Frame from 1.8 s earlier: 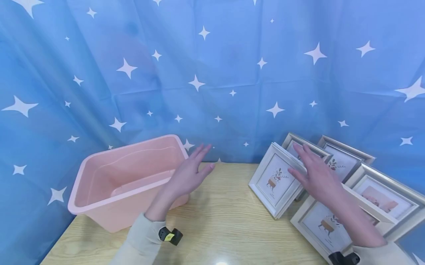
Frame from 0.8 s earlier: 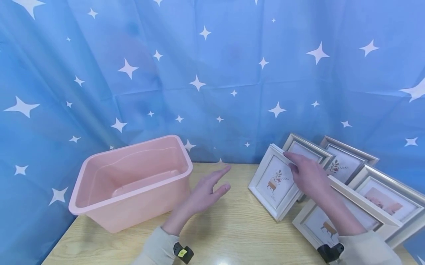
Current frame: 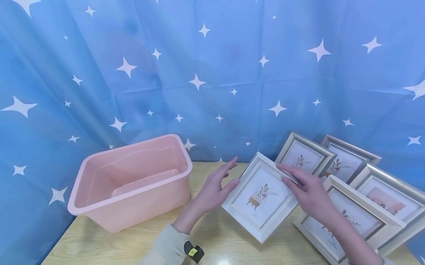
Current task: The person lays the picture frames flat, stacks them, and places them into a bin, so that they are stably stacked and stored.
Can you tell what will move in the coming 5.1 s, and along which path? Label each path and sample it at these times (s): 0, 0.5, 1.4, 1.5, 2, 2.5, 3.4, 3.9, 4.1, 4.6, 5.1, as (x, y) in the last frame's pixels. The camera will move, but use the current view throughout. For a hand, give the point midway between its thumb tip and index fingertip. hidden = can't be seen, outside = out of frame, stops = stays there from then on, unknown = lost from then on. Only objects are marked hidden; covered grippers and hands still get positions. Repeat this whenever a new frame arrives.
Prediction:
white picture frame with deer print: (260, 197) (253, 211) (251, 218) (252, 219) (255, 219) (251, 221) (243, 231) stops
left hand: (244, 169) (253, 173) (254, 186) (254, 187) (250, 195) (237, 202) (238, 204) (238, 204) (237, 205) (237, 208) (236, 209)
right hand: (285, 172) (282, 180) (284, 193) (284, 195) (291, 198) (288, 206) (280, 235) (279, 238) (279, 240) stops

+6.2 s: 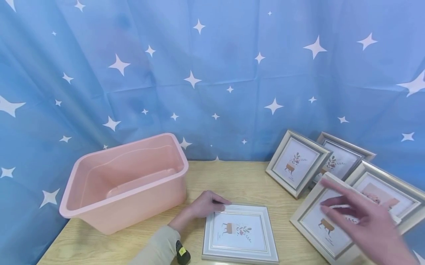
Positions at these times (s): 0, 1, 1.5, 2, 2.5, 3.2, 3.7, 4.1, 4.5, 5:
cream picture frame with deer print: (335, 219) (335, 219) (337, 219) (334, 219) (313, 216) (266, 233) (259, 231) (258, 232) (259, 226) (253, 226)
left hand: (233, 207) (233, 207) (234, 207) (233, 205) (242, 188) (264, 190) (265, 193) (264, 196) (255, 198) (239, 203)
right hand: (327, 197) (357, 189) (353, 195) (352, 194) (341, 189) (297, 203) (291, 202) (291, 204) (296, 203) (288, 205)

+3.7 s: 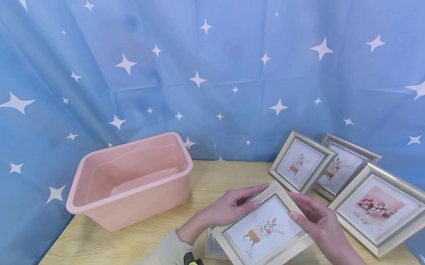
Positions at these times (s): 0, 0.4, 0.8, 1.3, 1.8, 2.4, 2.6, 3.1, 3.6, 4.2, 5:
cream picture frame with deer print: (262, 232) (262, 232) (263, 227) (257, 226) (247, 226) (244, 228) stops
left hand: (269, 194) (268, 197) (259, 199) (243, 203) (236, 200) (234, 200) stops
right hand: (296, 203) (296, 205) (300, 204) (292, 206) (284, 221) (280, 229) (281, 229) (281, 229) (280, 228) (280, 228) (321, 161)

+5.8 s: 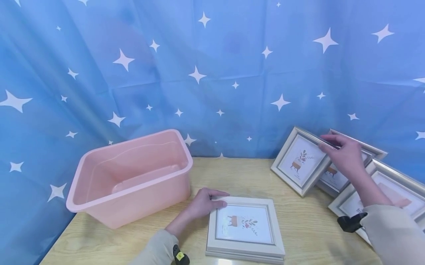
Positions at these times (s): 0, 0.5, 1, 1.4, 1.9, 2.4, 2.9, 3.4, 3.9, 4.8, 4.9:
champagne silver picture frame with deer print: (302, 160) (302, 160) (301, 162) (296, 164) (282, 180) (262, 202) (253, 210) (255, 209) (256, 211) (256, 208) (257, 206)
left hand: (233, 200) (234, 200) (234, 200) (233, 187) (235, 171) (246, 165) (252, 170) (253, 173) (254, 177) (244, 187) (241, 188)
right hand: (325, 139) (324, 139) (326, 142) (330, 147) (322, 162) (298, 177) (288, 183) (290, 185) (292, 186) (293, 187) (295, 188)

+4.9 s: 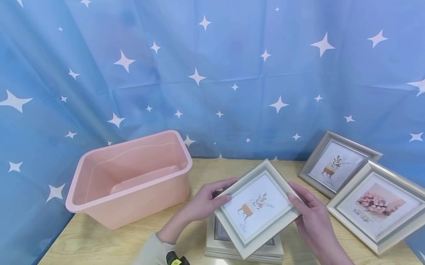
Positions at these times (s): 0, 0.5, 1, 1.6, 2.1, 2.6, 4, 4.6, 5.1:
champagne silver picture frame with deer print: (256, 207) (253, 210) (245, 212) (244, 219) stops
left hand: (240, 188) (232, 189) (231, 185) (232, 190) (231, 192) stops
right hand: (293, 188) (293, 199) (287, 218) (285, 230) (284, 230) (284, 230) (380, 167) (405, 168) (404, 174)

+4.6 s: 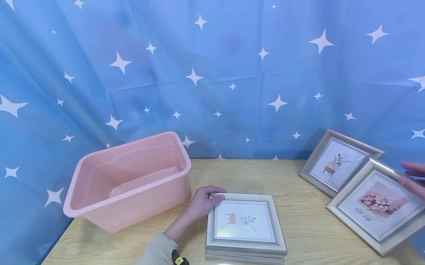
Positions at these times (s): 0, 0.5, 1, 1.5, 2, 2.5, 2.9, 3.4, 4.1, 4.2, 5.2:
champagne picture frame with pink flower photo: (380, 205) (380, 205) (380, 209) (375, 214) (350, 202) (301, 209) (267, 216) (258, 218) (257, 216) (257, 216) (257, 203)
left hand: (230, 194) (231, 194) (231, 194) (229, 191) (233, 182) (246, 174) (258, 176) (265, 182) (261, 183) (260, 183) (242, 178)
right hand: (408, 166) (406, 171) (405, 173) (406, 178) (400, 176) (342, 181) (305, 187) (292, 188) (292, 187) (292, 187) (295, 187)

